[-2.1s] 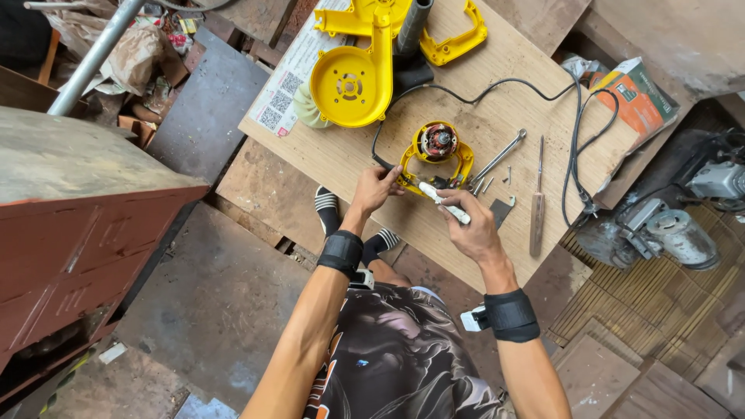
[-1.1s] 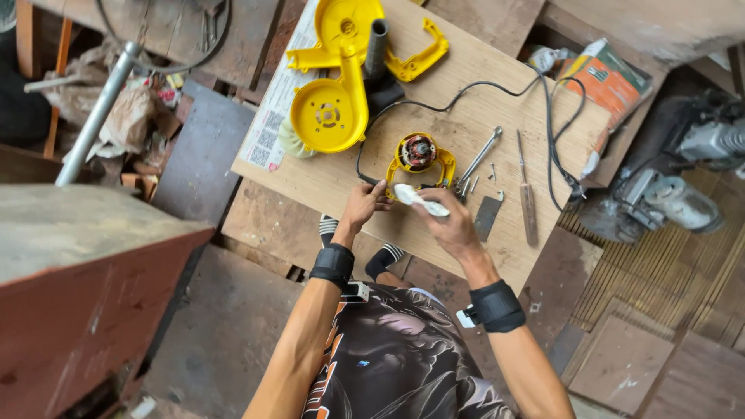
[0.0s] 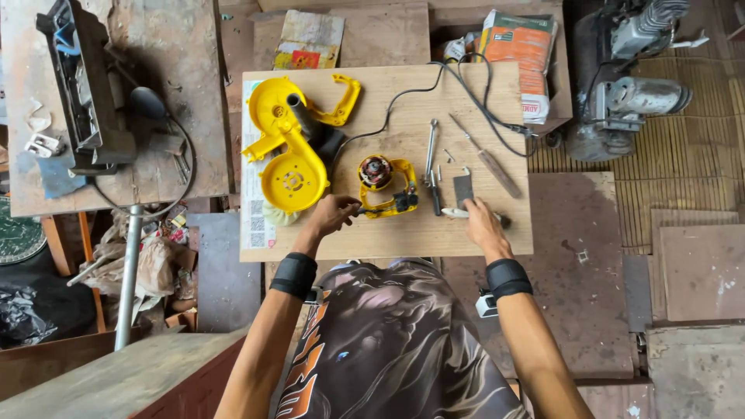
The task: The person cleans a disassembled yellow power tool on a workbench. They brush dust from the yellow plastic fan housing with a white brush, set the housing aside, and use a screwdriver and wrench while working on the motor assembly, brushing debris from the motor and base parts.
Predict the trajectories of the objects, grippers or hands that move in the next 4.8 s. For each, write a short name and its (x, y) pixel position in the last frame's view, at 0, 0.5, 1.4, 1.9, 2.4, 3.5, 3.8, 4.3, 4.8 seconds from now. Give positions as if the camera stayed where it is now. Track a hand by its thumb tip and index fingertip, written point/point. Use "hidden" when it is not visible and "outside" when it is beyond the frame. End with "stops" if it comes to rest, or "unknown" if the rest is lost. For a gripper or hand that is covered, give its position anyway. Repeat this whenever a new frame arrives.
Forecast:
small metal cord clamp: (466, 170) (458, 173) (406, 201) (375, 218) (375, 213) stops
left hand: (357, 205)/(358, 204) (353, 224)/(352, 218) (359, 208)/(357, 221) (360, 211)/(362, 213) (363, 208)/(365, 207) (364, 210)/(367, 211) (366, 214)/(367, 209) stops
right hand: (470, 220)/(464, 208) (465, 175)/(468, 169) (423, 184)/(423, 177) (366, 213)/(368, 206) (365, 211)/(368, 203) (365, 208)/(367, 203) stops

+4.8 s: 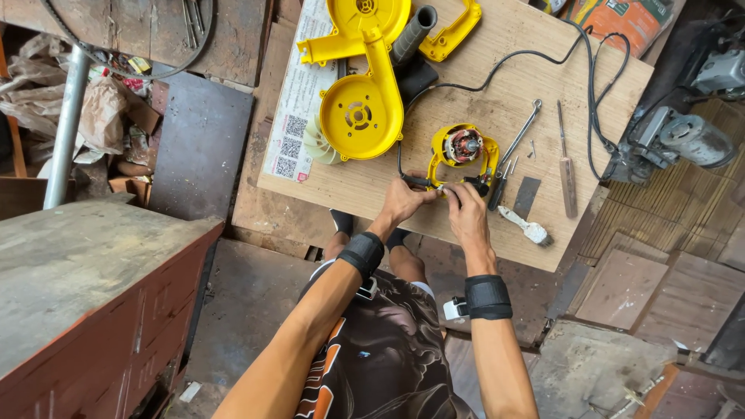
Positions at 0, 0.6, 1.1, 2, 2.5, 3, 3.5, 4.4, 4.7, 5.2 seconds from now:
left hand: (437, 194)/(428, 179) (442, 195)/(433, 183) (446, 199)/(434, 187) (441, 195)/(435, 182) (438, 194)/(434, 183) (435, 190)/(432, 179) (435, 178)/(430, 175) (433, 185)/(429, 178) stops

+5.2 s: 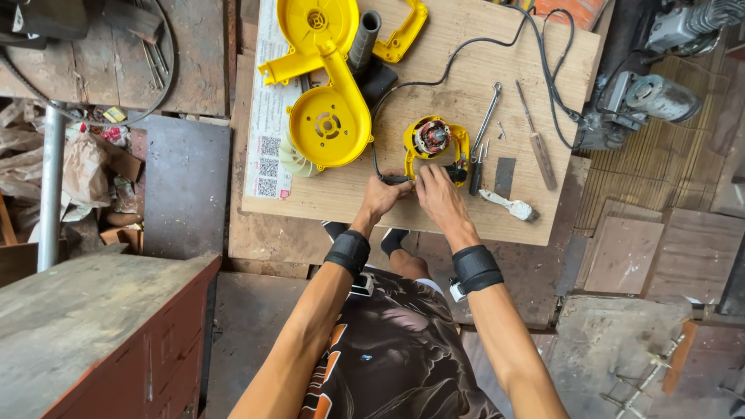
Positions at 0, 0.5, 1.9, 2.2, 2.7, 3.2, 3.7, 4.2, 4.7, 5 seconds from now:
wooden-handled screwdriver: (536, 136) (548, 138) (564, 198) (497, 210) (481, 206) (479, 204) (479, 205) (482, 206) (466, 213) (464, 210)
right hand: (417, 179)/(422, 176) (515, 168)/(525, 161) (567, 186)/(596, 172) (508, 204)/(535, 190) (496, 204)/(520, 190) (493, 203)/(515, 188) (494, 203)/(518, 189) (498, 203)/(520, 189) (472, 218)/(480, 194) (462, 205)/(487, 189)

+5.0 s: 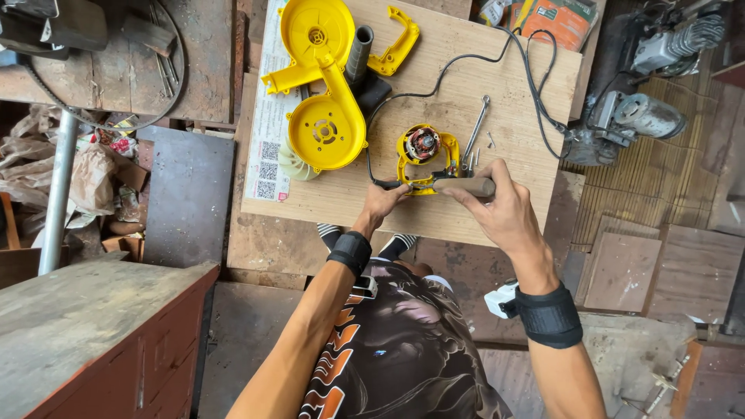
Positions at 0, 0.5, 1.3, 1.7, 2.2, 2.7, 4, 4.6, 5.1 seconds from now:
right hand: (453, 192)/(476, 176) (463, 202)/(476, 176) (456, 199)/(484, 177) (459, 196)/(481, 183) (459, 203)/(473, 180) (459, 202)/(464, 166) (474, 200)/(473, 176) (463, 204)/(469, 178) (466, 198)/(468, 174)

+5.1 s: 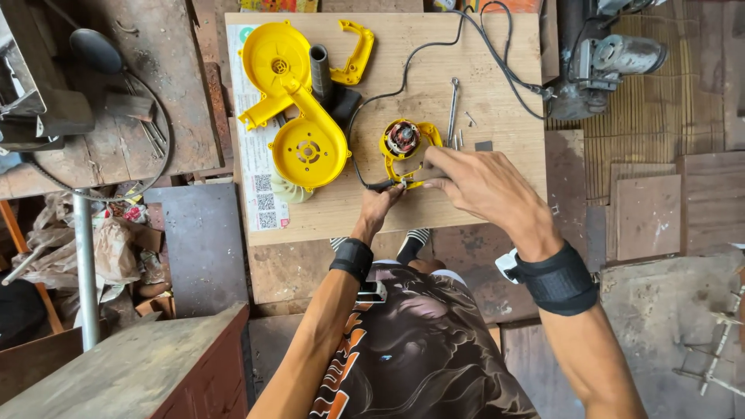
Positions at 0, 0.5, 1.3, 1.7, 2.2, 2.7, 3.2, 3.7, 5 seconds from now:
wooden-handled screwdriver: (431, 170) (427, 165) (439, 163) (442, 150) (587, 133) (567, 155) (516, 137) hidden (556, 91)
yellow motor assembly with power cord: (410, 154) (409, 153) (406, 152) (410, 153) (412, 151) (405, 152) (393, 150) stops
small metal cord clamp: (403, 184) (404, 184) (402, 182) (403, 183) (397, 169) stops
left hand: (401, 186)/(402, 183) (401, 187)/(403, 183) (399, 184)/(400, 183) (399, 185)/(400, 183) (386, 175)/(392, 178) (380, 177)/(382, 184) (362, 193)/(355, 194) (398, 149)/(388, 151) (433, 113)/(438, 110)
right hand: (437, 180)/(432, 158) (440, 177)/(425, 158) (433, 172)/(437, 144) (429, 157)/(453, 153) (630, 87)/(624, 113) (506, 107)/(505, 101) (463, 113)/(465, 109) (449, 114)/(454, 112) (535, 104)/(544, 61)

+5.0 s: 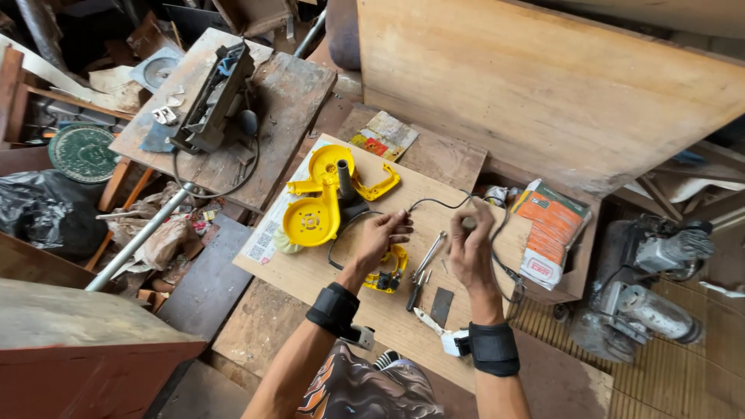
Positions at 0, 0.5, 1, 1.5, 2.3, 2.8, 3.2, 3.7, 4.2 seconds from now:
wooden-handled screwdriver: (470, 223) (472, 218) (466, 219) (429, 236) (393, 254) (386, 251) (382, 248) (373, 239) (371, 234)
yellow motor assembly with power cord: (387, 269) (387, 269) (387, 269) (387, 269) (387, 269) (411, 253) (411, 254) (414, 257) (415, 258)
small screw: hidden (402, 193) (397, 188) (397, 220) hidden hidden hidden hidden hidden
left hand: (400, 213)/(410, 219) (391, 192)/(402, 195) (385, 185)/(399, 189) (384, 217)/(396, 216) (390, 276)/(401, 273) (396, 279)/(407, 278) (396, 280)/(407, 279) (396, 285)/(407, 284) (393, 270)/(398, 279)
right hand: (452, 223)/(465, 202) (514, 233)/(521, 225) (515, 239)/(524, 233) (437, 250)/(455, 240) (403, 267)/(411, 249) (398, 264)/(403, 244) (392, 259)/(396, 241) (381, 247)/(382, 226) (371, 237)/(385, 224)

